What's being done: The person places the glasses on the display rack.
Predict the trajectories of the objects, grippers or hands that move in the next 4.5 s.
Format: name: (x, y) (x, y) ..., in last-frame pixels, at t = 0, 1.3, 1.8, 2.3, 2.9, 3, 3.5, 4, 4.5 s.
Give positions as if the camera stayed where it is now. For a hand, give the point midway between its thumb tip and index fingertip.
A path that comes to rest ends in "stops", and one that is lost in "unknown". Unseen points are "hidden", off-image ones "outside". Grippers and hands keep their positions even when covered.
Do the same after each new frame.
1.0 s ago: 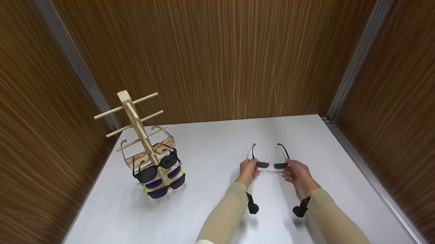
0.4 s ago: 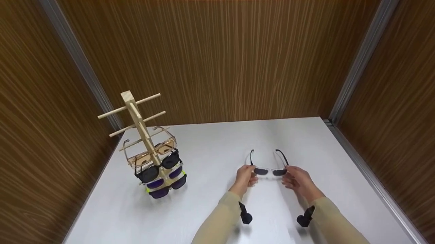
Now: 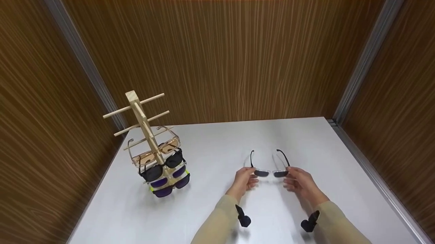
silver-framed sunglasses with black arms: (271, 173) (258, 175) (253, 175) (245, 173) (231, 170) (229, 170) (220, 167) (209, 163) (196, 157)
left hand: (259, 167) (244, 169) (238, 172) (230, 171) (213, 169) (211, 169) (201, 168) (189, 166) (175, 162)
right hand: (291, 167) (279, 166) (272, 165) (266, 163) (252, 157) (250, 157) (242, 151) (231, 145) (219, 138)

